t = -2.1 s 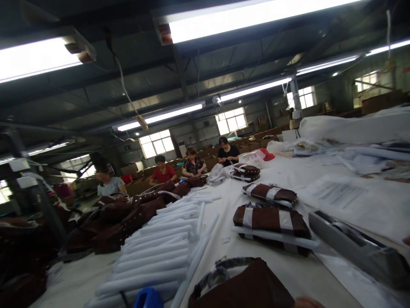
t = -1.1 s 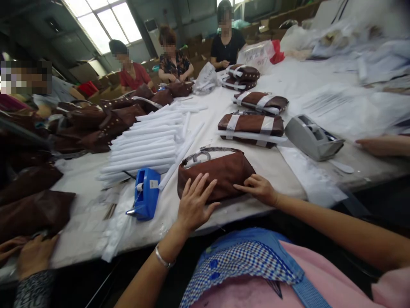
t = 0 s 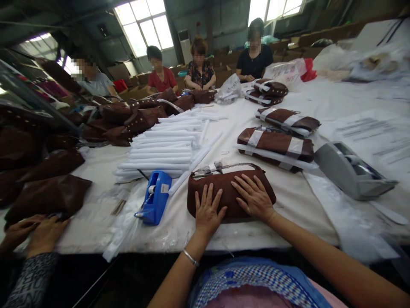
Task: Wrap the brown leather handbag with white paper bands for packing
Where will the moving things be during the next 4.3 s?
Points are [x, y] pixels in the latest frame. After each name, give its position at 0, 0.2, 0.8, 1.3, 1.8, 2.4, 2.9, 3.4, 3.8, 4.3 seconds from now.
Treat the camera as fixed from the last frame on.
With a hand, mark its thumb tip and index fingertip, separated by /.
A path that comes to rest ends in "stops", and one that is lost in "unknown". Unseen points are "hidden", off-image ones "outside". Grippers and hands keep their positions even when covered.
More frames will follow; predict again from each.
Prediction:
brown leather handbag: [231, 193] [230, 194] [230, 190] [231, 192] [232, 185] [231, 188] [228, 178] [231, 205] [232, 204] [232, 200]
left hand: [225, 206]/[221, 190] [235, 207]/[232, 189] [238, 208]/[235, 191] [221, 211]/[209, 191] [218, 209]/[207, 192] [215, 208]/[206, 191] [211, 204]/[201, 188] unknown
right hand: [237, 197]/[232, 183] [237, 196]/[232, 182] [237, 194]/[237, 175] [233, 193]/[228, 178] [211, 198]/[206, 182] unknown

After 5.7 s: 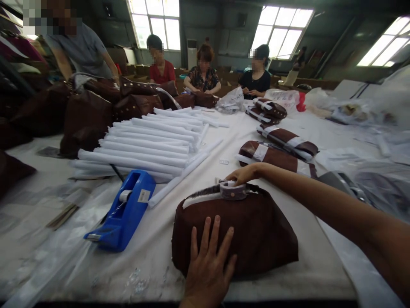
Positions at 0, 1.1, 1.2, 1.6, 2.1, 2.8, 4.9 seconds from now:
brown leather handbag: [234, 233] [234, 235] [236, 237] [238, 237] [238, 236] [245, 237] [235, 233]
left hand: [232, 254]/[234, 229] [237, 258]/[235, 232] stops
right hand: [230, 190]/[223, 190] [245, 222]/[246, 189] [243, 240]/[242, 209] [249, 256]/[246, 231] [257, 230]/[263, 202] [214, 258]/[212, 227] [314, 218]/[286, 195]

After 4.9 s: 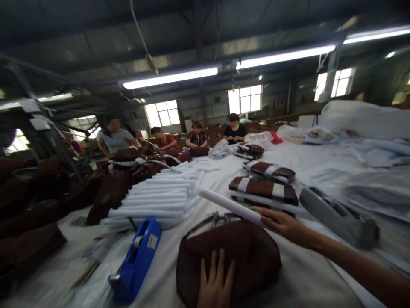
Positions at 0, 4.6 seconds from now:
brown leather handbag: [228, 259] [238, 253]
white foam roll: [232, 206] [275, 302]
right hand: [261, 218]/[250, 209] [275, 272]/[265, 263]

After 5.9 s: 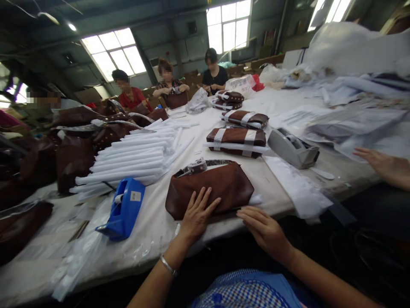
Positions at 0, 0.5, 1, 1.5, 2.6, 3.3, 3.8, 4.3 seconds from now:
brown leather handbag: [209, 190] [208, 190] [207, 189] [205, 189] [201, 190] [183, 175] [183, 173] [202, 190]
white foam roll: [254, 200] [254, 200] [254, 200] [254, 200] [237, 189] [190, 166] [193, 164] [249, 187]
white paper band: hidden hidden hidden hidden hidden [260, 201] [228, 198] [240, 153]

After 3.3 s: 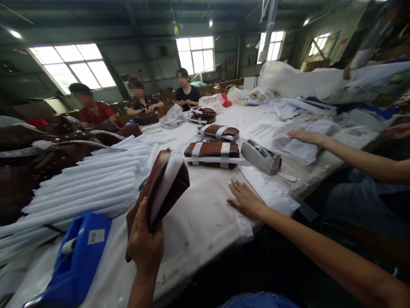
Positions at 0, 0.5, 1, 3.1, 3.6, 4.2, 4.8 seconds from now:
brown leather handbag: [157, 197] [157, 195] [181, 210] stops
white foam roll: [164, 187] [167, 182] [229, 200] stops
white paper band: [241, 210] [211, 212] [217, 165] hidden [191, 166] [201, 182] [203, 194]
left hand: [159, 214]/[143, 199] [153, 215]/[139, 199] [182, 227]/[193, 209] [196, 220]/[199, 210] [189, 224]/[199, 211] [190, 225]/[199, 209] [205, 225]/[213, 210]
right hand: [226, 200]/[229, 185] [190, 201]/[187, 189] [213, 162]/[209, 158] [182, 181]/[183, 178] [184, 161]/[186, 161] [206, 191]/[203, 188] [222, 215]/[211, 218]

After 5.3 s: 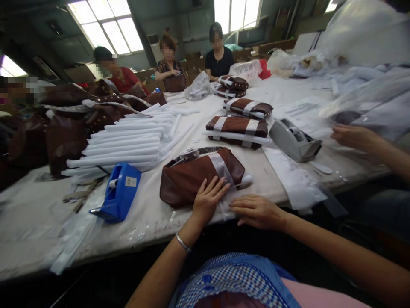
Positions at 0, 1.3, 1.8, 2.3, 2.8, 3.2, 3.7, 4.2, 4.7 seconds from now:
white paper band: [220, 169] [215, 162] [217, 166] [218, 166] [221, 169] [222, 170] [221, 169] stops
left hand: [217, 194]/[229, 184] [225, 190]/[230, 185] [224, 193]/[229, 187] [216, 193]/[227, 183] [215, 192]/[226, 181] [217, 194]/[229, 186] [218, 195]/[230, 187] [219, 195]/[229, 184] [225, 189]/[228, 181]
right hand: [238, 219]/[229, 208] [214, 167]/[208, 153] [228, 190]/[220, 178] [233, 186]/[227, 181] [238, 191]/[231, 191] [249, 210]/[238, 205] [244, 213]/[234, 213] [231, 186]/[230, 182] [236, 190]/[233, 186]

